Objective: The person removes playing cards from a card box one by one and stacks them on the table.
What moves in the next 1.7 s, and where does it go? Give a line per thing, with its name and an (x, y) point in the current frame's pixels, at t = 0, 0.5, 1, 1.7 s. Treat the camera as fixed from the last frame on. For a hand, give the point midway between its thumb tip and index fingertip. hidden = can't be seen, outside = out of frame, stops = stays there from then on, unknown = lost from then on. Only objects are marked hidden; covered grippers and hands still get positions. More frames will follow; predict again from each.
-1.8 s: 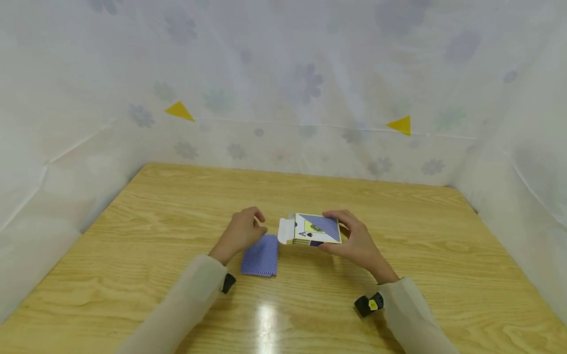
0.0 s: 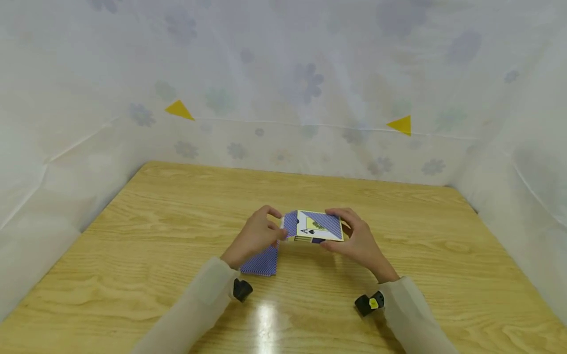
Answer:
left hand: (288, 225) (287, 228) (276, 226) (262, 219)

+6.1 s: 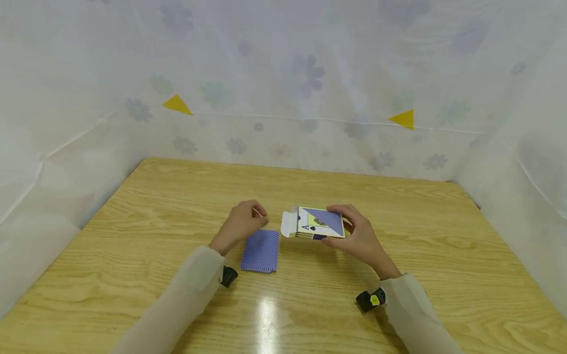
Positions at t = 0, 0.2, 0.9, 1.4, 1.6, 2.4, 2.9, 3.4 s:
left hand: (270, 219) (279, 217) (295, 224) (297, 228) (294, 226) (286, 223) (279, 222) (269, 219)

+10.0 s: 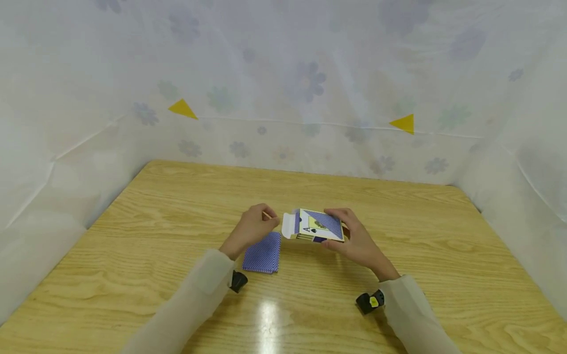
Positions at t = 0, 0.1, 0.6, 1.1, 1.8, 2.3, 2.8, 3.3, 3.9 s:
blue-backed playing card: hidden hidden hidden (295, 223) (293, 223) (292, 222) (292, 223) (291, 218) (285, 216)
left hand: (280, 220) (283, 219) (290, 219) (297, 225) (290, 224) (291, 222) (290, 222) (283, 220) (271, 215)

